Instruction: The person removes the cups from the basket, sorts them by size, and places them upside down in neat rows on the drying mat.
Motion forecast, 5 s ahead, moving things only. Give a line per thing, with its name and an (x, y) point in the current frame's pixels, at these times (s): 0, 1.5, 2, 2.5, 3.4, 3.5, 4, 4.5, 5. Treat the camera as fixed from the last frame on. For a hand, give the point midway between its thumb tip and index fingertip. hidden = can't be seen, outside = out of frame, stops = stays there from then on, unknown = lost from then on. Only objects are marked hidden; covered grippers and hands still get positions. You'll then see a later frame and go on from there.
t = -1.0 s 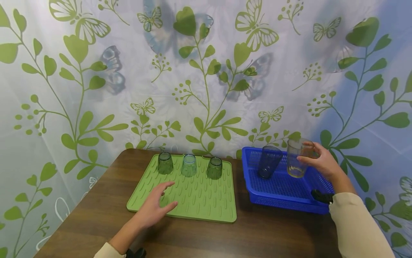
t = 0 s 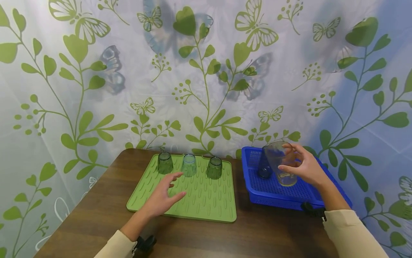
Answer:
tall yellow glass: (282, 163) (242, 178) (231, 181) (228, 179) (222, 181) (222, 181) (220, 181) (207, 181) (203, 179)
left hand: (187, 183) (222, 175) (228, 176) (226, 177) (208, 178) (207, 178) (205, 177) (187, 181) (169, 187)
right hand: (284, 156) (243, 173) (232, 179) (230, 180) (237, 181) (236, 182) (235, 181) (224, 179) (218, 175)

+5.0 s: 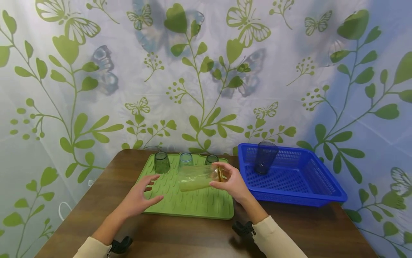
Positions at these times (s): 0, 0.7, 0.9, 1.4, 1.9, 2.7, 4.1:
tall yellow glass: (199, 177) (196, 174) (195, 173) (191, 172) (185, 172) (174, 176) (169, 179)
left hand: (165, 186) (149, 194) (146, 195) (142, 197) stops
right hand: (213, 173) (209, 169) (207, 168) (203, 166) (196, 166) (181, 165) (170, 167)

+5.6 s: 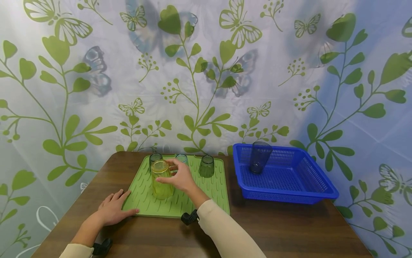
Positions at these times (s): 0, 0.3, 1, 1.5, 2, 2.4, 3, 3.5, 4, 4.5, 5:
left hand: (136, 201) (136, 201) (136, 201) (136, 201) (136, 201) (136, 201) (136, 201) (136, 201) (136, 201) (139, 201) (149, 206)
right hand: (162, 170) (165, 172) (185, 172) (198, 172) (217, 172) (238, 168) (263, 152) (273, 141) (272, 142) (270, 145) (268, 149)

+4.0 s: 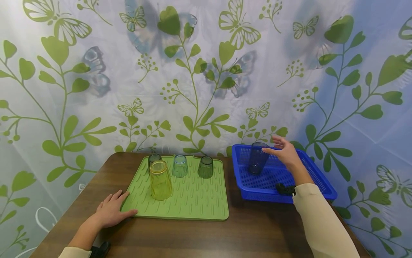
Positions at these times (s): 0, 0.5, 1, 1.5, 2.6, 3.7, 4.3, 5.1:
tall dark grey glass: (258, 158) (258, 158) (258, 158) (257, 159) (257, 157) (250, 157) (240, 161) (225, 173)
left hand: (135, 201) (137, 201) (148, 207) (155, 208) (172, 204) (193, 183) (207, 174) (219, 169)
right hand: (271, 142) (269, 146) (267, 150) (264, 152) (263, 150) (256, 149) (244, 154) (226, 171)

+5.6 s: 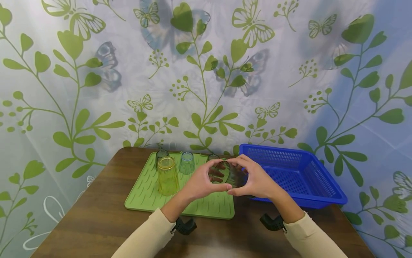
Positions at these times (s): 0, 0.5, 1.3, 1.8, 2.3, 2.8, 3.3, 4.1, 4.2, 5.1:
tall dark grey glass: (230, 176) (230, 175) (228, 175) (228, 176) (228, 175) (224, 173) (220, 171) (216, 172) (216, 172) (213, 170)
left hand: (231, 173) (226, 171) (215, 170) (214, 172) (210, 171) (188, 172) (156, 174) (146, 188) (146, 189) (142, 196)
right hand: (229, 176) (235, 173) (244, 173) (241, 176) (239, 175) (237, 172) (232, 169) (225, 167) (225, 167) (221, 165)

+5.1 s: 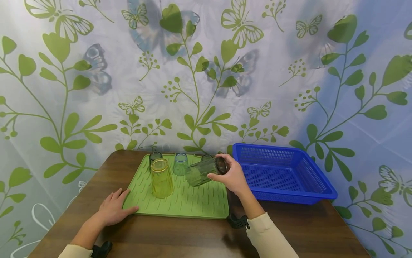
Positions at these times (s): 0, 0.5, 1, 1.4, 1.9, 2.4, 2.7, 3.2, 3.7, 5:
tall dark grey glass: (206, 171) (202, 172) (200, 173) (199, 175) (200, 177) stops
right hand: (214, 165) (208, 164) (204, 165) (202, 165) (202, 167) (201, 168) (201, 168) (202, 169) stops

